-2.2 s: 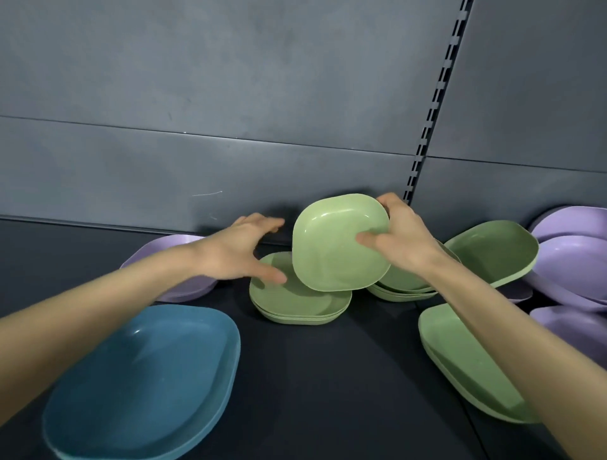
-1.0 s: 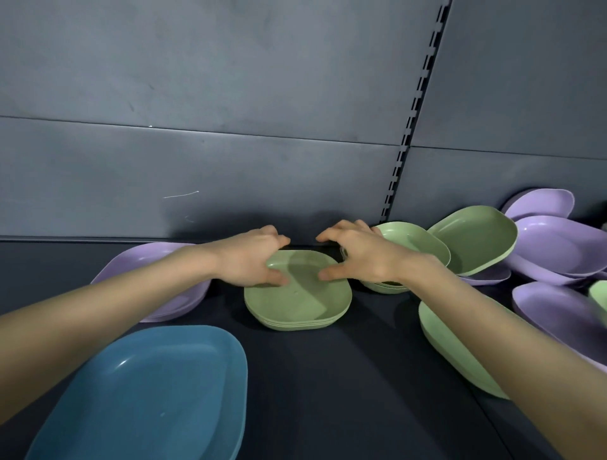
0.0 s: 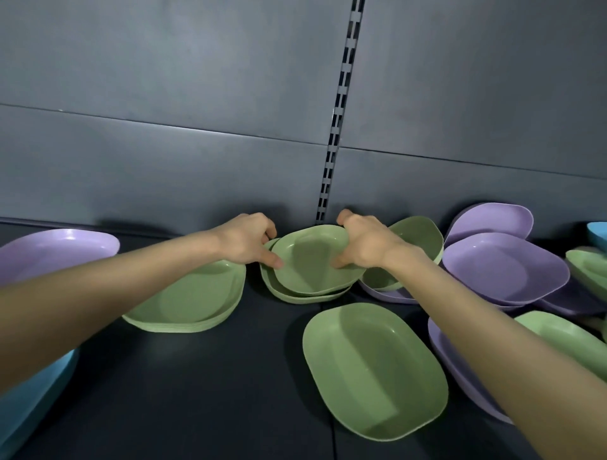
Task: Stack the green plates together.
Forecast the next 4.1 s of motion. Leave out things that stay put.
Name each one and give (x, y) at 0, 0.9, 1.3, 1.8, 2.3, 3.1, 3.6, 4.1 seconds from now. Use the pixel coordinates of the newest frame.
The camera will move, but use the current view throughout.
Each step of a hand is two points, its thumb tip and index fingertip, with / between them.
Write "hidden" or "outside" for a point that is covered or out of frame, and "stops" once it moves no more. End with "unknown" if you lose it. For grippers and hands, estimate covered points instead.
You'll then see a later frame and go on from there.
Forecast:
green square plate: (316, 259) (344, 230) (334, 201) (221, 220) (222, 240) (183, 274) (191, 285) (195, 281)
green square plate: (289, 290) (299, 269) (272, 235) (153, 258) (196, 288) (193, 325) hidden hidden
left hand: (285, 262)/(275, 236) (272, 236)/(275, 238) (251, 213)/(249, 195) (136, 241)/(147, 203) (176, 278)/(186, 248) (176, 268)/(190, 226) (174, 287)/(186, 258) (188, 256)/(205, 211)
right hand: (334, 263)/(339, 226) (369, 226)/(370, 206) (352, 198)/(359, 168) (263, 211)/(267, 188) (263, 235)/(274, 211) (213, 272)/(233, 241) (206, 290)/(222, 255) (231, 258)/(253, 223)

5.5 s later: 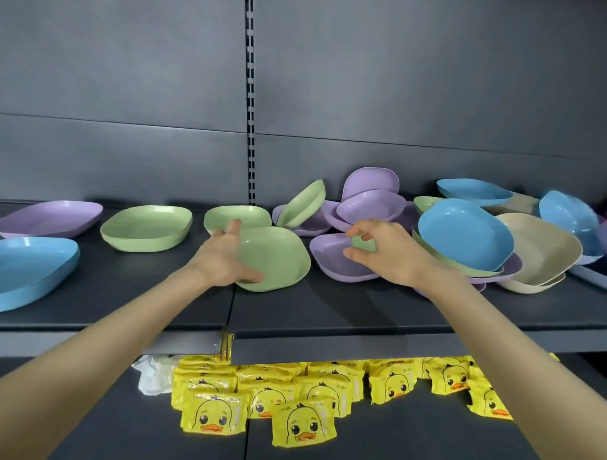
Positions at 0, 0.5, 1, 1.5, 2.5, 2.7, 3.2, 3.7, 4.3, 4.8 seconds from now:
green square plate: (270, 258) (335, 208) (387, 203) (394, 191) outside outside (109, 199) (145, 223) (147, 230) (147, 230)
blue square plate: (465, 233) (465, 233) (466, 235) (481, 210) (100, 211) (106, 191) (182, 184) (199, 188) (108, 193) (32, 260)
left hand: (264, 278)/(239, 226) (321, 211)/(314, 195) (378, 209)/(368, 189) (381, 200)/(376, 189) outside outside (105, 204)/(99, 165) (140, 230)/(137, 204) (80, 190)/(71, 151) outside/(2, 223)
right hand: (344, 246)/(348, 234) (443, 212)/(460, 184) (466, 228)/(474, 197) (487, 189)/(485, 189) (127, 214)/(141, 179) (131, 196)/(140, 163) (198, 184)/(204, 165) (207, 187)/(214, 172) (115, 192)/(130, 177) (28, 258)/(63, 232)

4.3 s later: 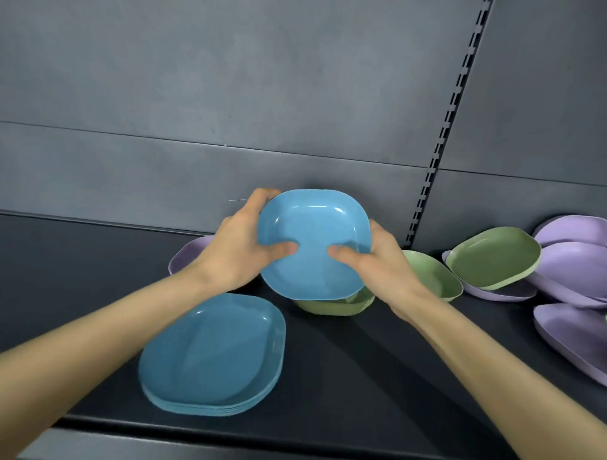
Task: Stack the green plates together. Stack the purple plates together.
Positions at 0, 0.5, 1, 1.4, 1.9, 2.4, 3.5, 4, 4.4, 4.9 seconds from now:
blue square plate: (314, 244) (222, 328) (223, 342) (235, 346) stops
left hand: (298, 243)/(286, 195) (209, 320)/(224, 283) (207, 349)/(210, 297) (223, 324)/(225, 280) (472, 324)/(471, 248) outside outside outside outside outside
right hand: (329, 245)/(336, 225) (249, 327)/(273, 291) (244, 355)/(264, 311) (268, 326)/(294, 285) (581, 306)/(578, 253) outside outside outside outside outside

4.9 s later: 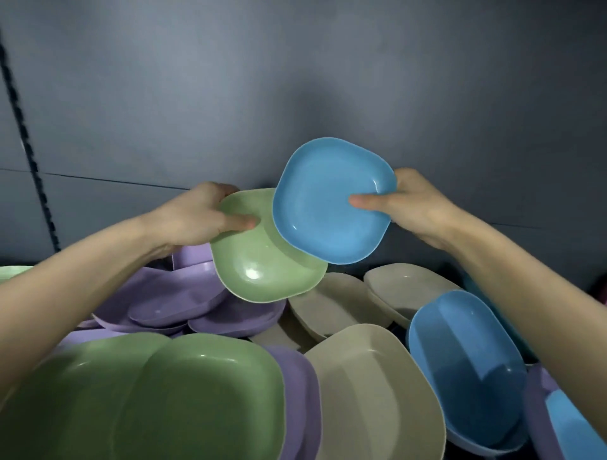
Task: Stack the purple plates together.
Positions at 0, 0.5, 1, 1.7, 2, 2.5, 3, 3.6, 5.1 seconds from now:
green square plate: (266, 248) outside outside outside outside outside outside stops
blue square plate: (334, 200) (106, 203) outside outside outside outside outside outside outside
left hand: (259, 223)/(257, 218) outside outside outside outside outside outside outside outside
right hand: (348, 199)/(344, 189) (139, 192)/(155, 158) outside outside outside outside outside outside outside

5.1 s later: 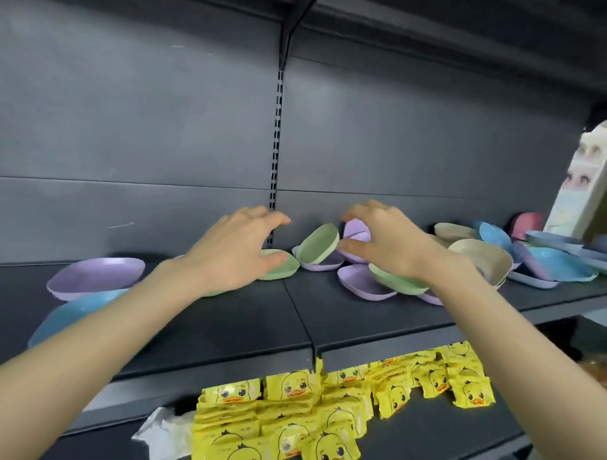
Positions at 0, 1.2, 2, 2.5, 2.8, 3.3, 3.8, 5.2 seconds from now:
green square plate: (280, 266) (280, 266) (268, 252) (239, 232) (202, 238) (194, 264) (198, 281) hidden
green square plate: (319, 244) (319, 244) (315, 238) (285, 218) (249, 220) (228, 236) (207, 243) (207, 266)
left hand: (293, 246)/(296, 210) (280, 255)/(270, 234) (268, 251)/(263, 237) (231, 226)/(231, 216) (193, 241)/(192, 224) (184, 271)/(188, 241) (194, 247)/(184, 213) (207, 242)/(210, 222)
right hand: (339, 238)/(340, 220) (316, 231)/(324, 219) (325, 224)/(322, 216) (296, 206)/(297, 199) (259, 216)/(260, 199) (240, 233)/(243, 215) (221, 241)/(225, 224) (231, 235)/(235, 219)

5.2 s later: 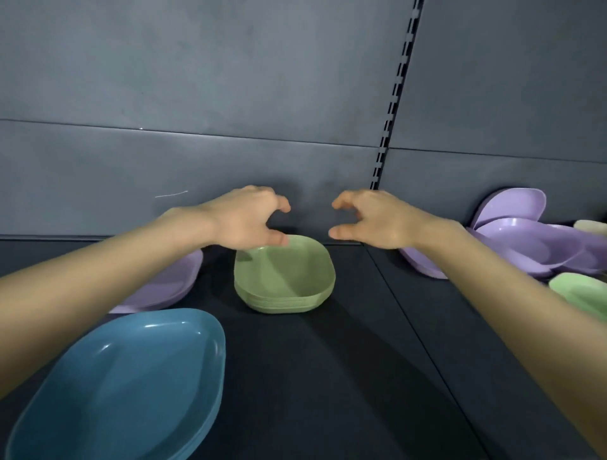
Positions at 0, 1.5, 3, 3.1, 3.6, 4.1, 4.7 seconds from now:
green square plate: (580, 292) (580, 292) (578, 279) (550, 284) (333, 285) (271, 234) (272, 265)
green square plate: hidden outside outside outside (457, 256) (355, 218) (328, 227)
left hand: (292, 236)/(293, 202) outside/(606, 258) (602, 271)/(606, 242) (571, 281)/(579, 249) (333, 295)/(320, 279) (251, 234)/(254, 192) (262, 251)/(269, 232)
right hand: (326, 227)/(328, 198) outside outside outside (470, 260)/(463, 220) (369, 218)/(376, 173) (340, 230)/(347, 191)

